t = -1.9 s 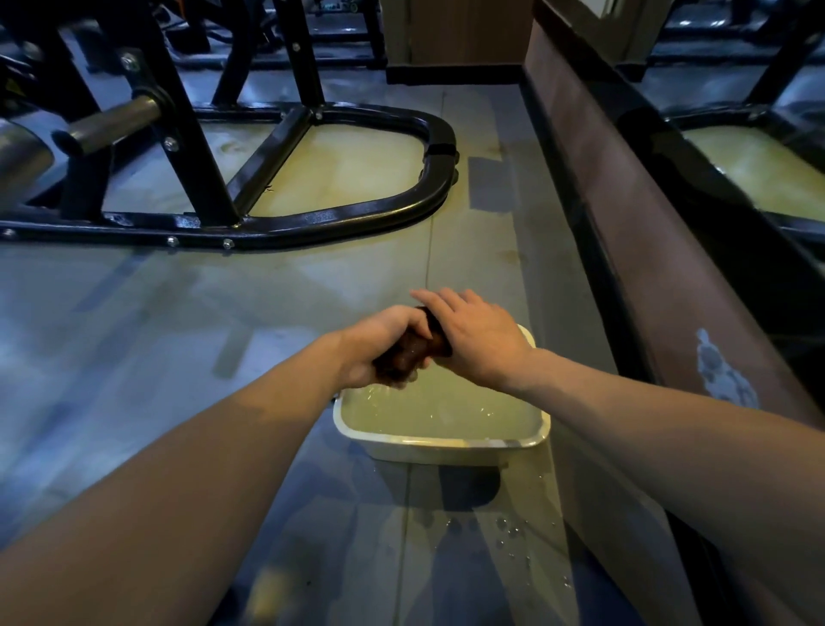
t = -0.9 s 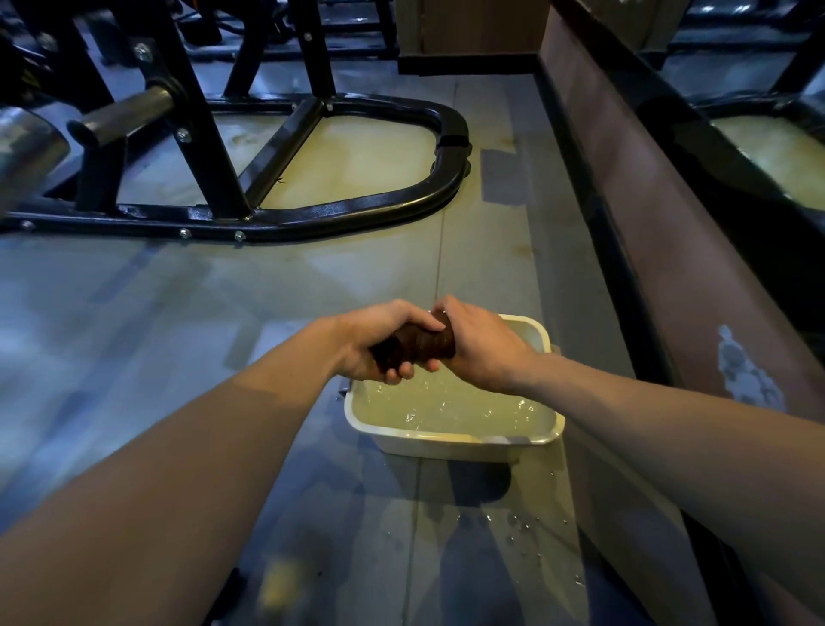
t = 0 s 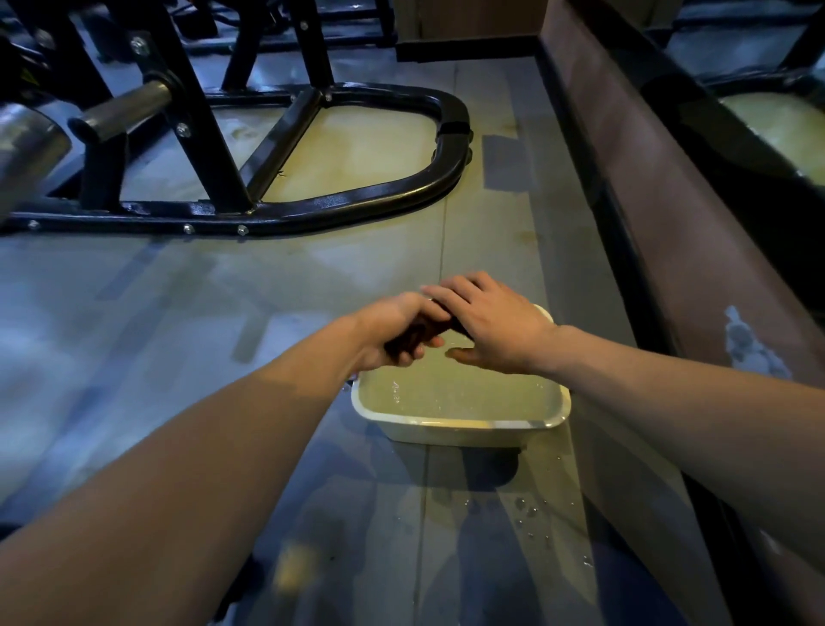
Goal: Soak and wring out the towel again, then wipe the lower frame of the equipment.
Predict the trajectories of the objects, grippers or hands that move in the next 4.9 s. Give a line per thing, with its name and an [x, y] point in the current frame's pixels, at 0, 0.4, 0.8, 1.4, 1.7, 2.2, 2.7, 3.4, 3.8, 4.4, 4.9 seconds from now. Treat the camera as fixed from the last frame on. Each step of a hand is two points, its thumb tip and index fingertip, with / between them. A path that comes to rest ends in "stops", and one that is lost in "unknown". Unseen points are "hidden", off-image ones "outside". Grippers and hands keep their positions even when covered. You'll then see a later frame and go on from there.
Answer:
brown towel: [418, 334] [445, 327] [441, 335] [429, 327] [462, 330] [455, 346] [421, 291] [460, 323] [438, 339] [449, 322] [587, 316]
left hand: [446, 315]/[446, 327] [435, 355]/[444, 326] [436, 341]/[455, 308] [459, 315]/[460, 336] [449, 345]/[452, 326] [450, 356]/[468, 325] [434, 290]/[440, 313] [448, 336]/[442, 336] [429, 340]/[428, 322] [446, 357]/[433, 353] [587, 328]/[577, 338]
right hand: [449, 346]/[427, 281] [449, 339]/[450, 327] [442, 365]/[444, 361] [452, 326]/[436, 290] [461, 340]/[477, 343] [446, 376]/[453, 375] [439, 340]/[428, 258] [465, 324]/[478, 329] [429, 374]/[434, 376] [462, 357]/[465, 302] [581, 295]/[561, 313]

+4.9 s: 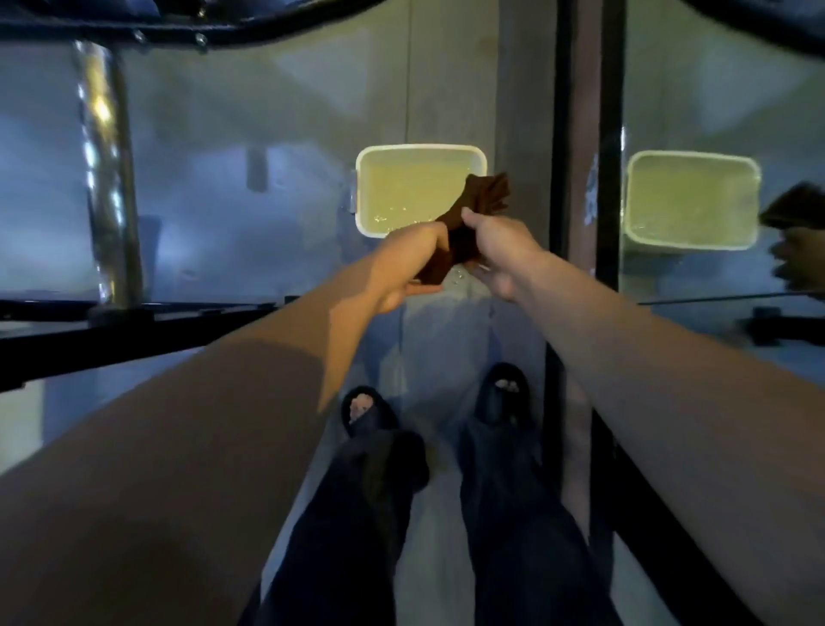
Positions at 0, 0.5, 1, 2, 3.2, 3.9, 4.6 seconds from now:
brown towel: [459, 230] [380, 366] outside outside outside outside outside
left hand: [448, 247]/[452, 241] [308, 451]/[337, 394] outside outside outside outside outside
right hand: [462, 216]/[457, 218] [408, 288]/[383, 285] outside outside outside outside outside

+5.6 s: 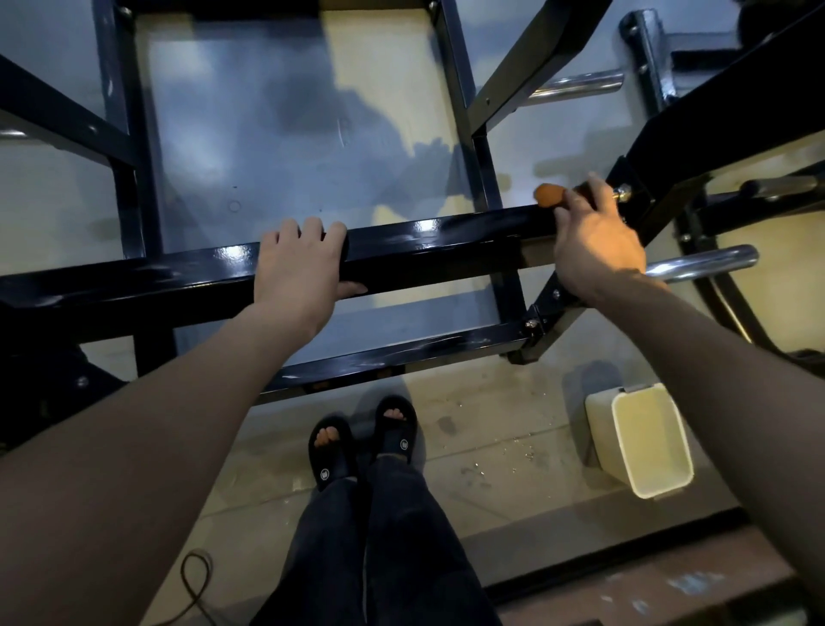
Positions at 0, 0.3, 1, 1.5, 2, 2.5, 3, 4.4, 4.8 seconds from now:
brown towel: [565, 207] [484, 227] [551, 204] [534, 206] [527, 206] [394, 239] [394, 242] [516, 232] [577, 218]
left hand: [368, 281]/[332, 240] [368, 282]/[332, 242] [369, 281]/[333, 244] [369, 280]/[331, 243] [367, 281]/[332, 241] [363, 280]/[328, 238] [366, 280]/[333, 239] [395, 281]/[341, 250] [394, 280]/[339, 249]
right hand: [557, 207]/[566, 184] [493, 234]/[485, 200] [533, 209]/[531, 187] [520, 211]/[523, 191] [529, 204]/[529, 181] [396, 237]/[388, 202] [392, 245]/[390, 211] [502, 230]/[510, 201] [572, 214]/[582, 189]

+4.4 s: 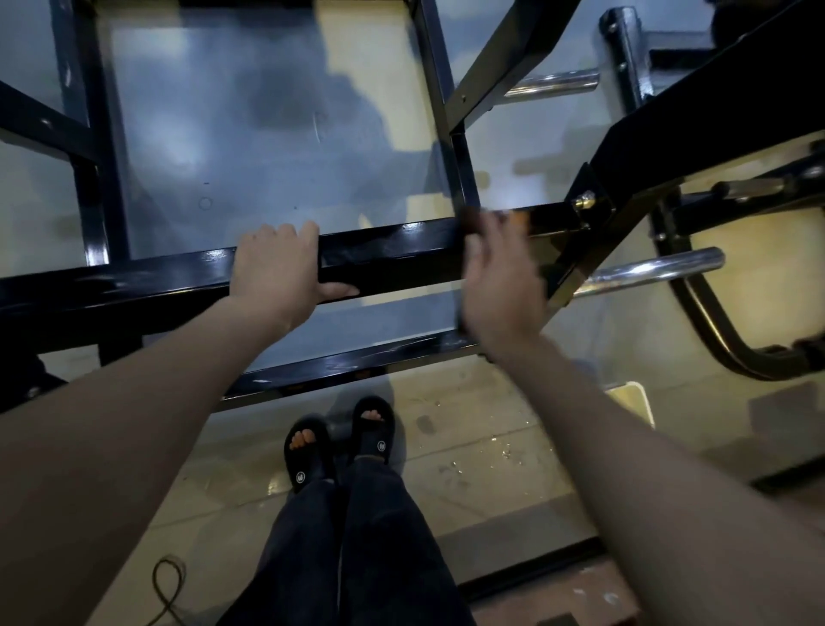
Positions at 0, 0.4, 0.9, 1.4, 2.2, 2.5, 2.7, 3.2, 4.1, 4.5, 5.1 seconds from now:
brown towel: [480, 239] [541, 224] [516, 221] [483, 222] [416, 239] [486, 225] [499, 231] [531, 224] [506, 213] [355, 243] [365, 244]
left hand: [360, 287]/[301, 256] [359, 287]/[300, 255] [359, 287]/[305, 252] [362, 287]/[304, 254] [358, 284]/[305, 254] [360, 286]/[303, 252] [359, 286]/[303, 254] [359, 285]/[304, 252] [362, 285]/[304, 254] [347, 281]/[308, 252] [345, 278]/[307, 243]
right hand: [465, 238]/[474, 207] [536, 221]/[547, 195] [512, 216]/[521, 189] [486, 220]/[487, 189] [403, 238]/[406, 207] [494, 231]/[490, 196] [491, 223]/[494, 200] [522, 225]/[528, 202] [522, 218]/[508, 187] [355, 260]/[352, 217] [351, 249]/[356, 212]

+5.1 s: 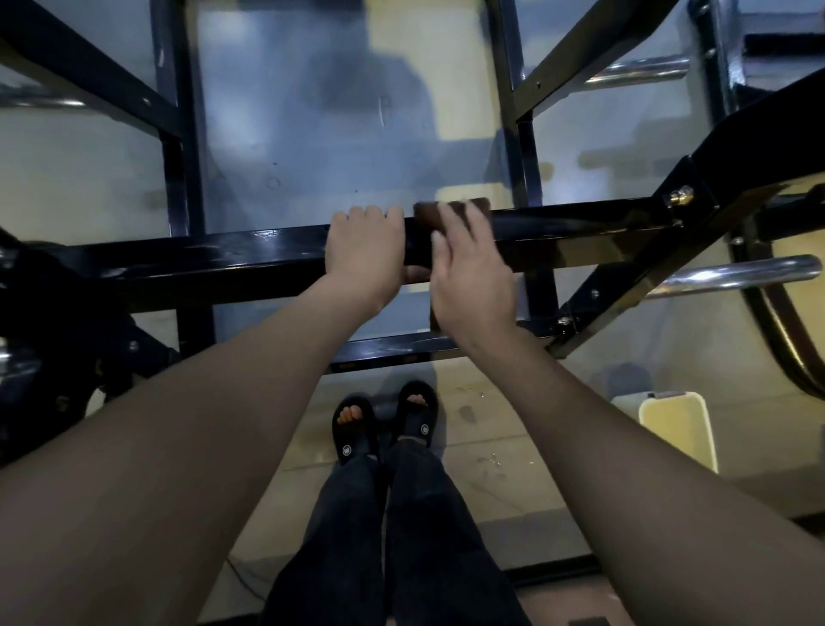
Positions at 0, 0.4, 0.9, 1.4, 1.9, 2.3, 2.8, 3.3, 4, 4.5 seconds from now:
brown towel: [449, 230] [565, 228] [533, 233] [441, 232] [442, 235] [438, 239] [520, 239] [574, 231] [480, 247] [607, 222]
left hand: [419, 263]/[386, 226] [427, 266]/[381, 228] [427, 266]/[384, 230] [422, 263]/[384, 228] [417, 263]/[382, 228] [402, 258]/[378, 226] [423, 266]/[380, 229] [426, 269]/[380, 232] [419, 266]/[380, 230] [427, 270]/[382, 233]
right hand: [436, 234]/[441, 198] [567, 223]/[572, 191] [539, 240]/[541, 199] [456, 241]/[447, 202] [458, 249]/[444, 209] [429, 233]/[435, 199] [506, 223]/[513, 195] [558, 223]/[571, 198] [473, 233]/[479, 201] [594, 221]/[607, 197]

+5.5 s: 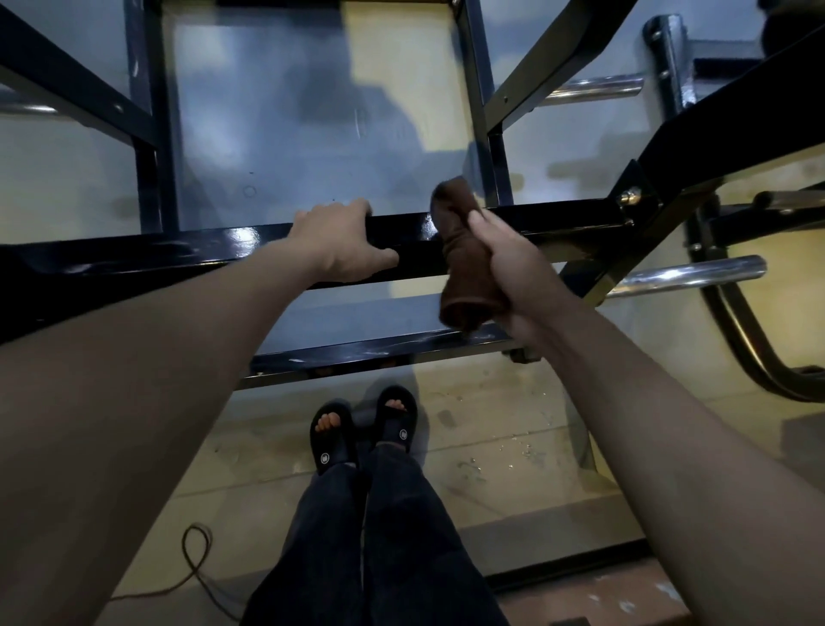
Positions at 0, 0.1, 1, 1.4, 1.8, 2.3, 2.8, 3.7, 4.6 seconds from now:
brown towel: [467, 258] [474, 255] [461, 218] [537, 206] [516, 210] [469, 212] [446, 218] [578, 202] [437, 221]
left hand: [394, 246]/[368, 219] [399, 215]/[397, 207] [430, 216]/[416, 237] [403, 265]/[377, 222] [400, 256]/[369, 221] [398, 253]/[367, 225] [388, 248]/[368, 223] [403, 258]/[367, 225] [385, 245]/[371, 221]
right hand: [470, 218]/[451, 215] [479, 217]/[446, 233] [462, 205]/[470, 190] [494, 198]/[504, 180] [474, 209]/[495, 185] [433, 224]/[450, 192] [405, 238]/[421, 199] [529, 200]/[559, 173] [399, 237]/[419, 197]

